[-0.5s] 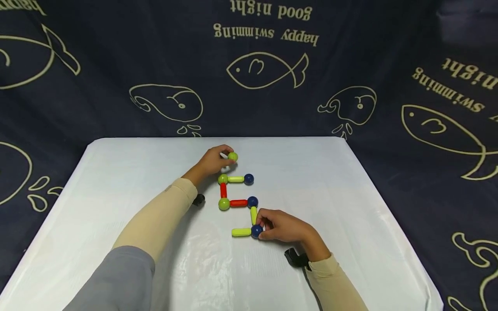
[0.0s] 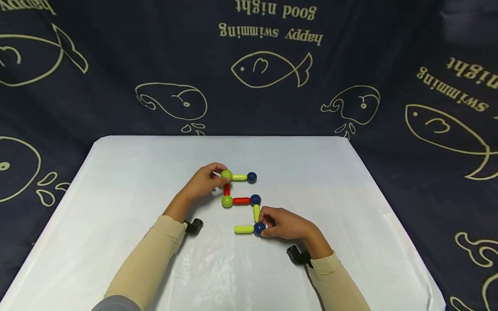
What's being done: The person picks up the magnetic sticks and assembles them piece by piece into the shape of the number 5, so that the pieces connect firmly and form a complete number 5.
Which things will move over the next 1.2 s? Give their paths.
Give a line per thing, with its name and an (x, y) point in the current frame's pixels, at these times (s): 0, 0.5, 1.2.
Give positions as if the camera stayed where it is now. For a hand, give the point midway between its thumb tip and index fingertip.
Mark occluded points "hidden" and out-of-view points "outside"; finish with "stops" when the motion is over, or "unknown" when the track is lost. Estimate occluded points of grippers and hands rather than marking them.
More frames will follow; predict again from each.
green magnetic ball: (226, 175) (224, 213) (227, 227)
left hand: (228, 176) (226, 217) (228, 230)

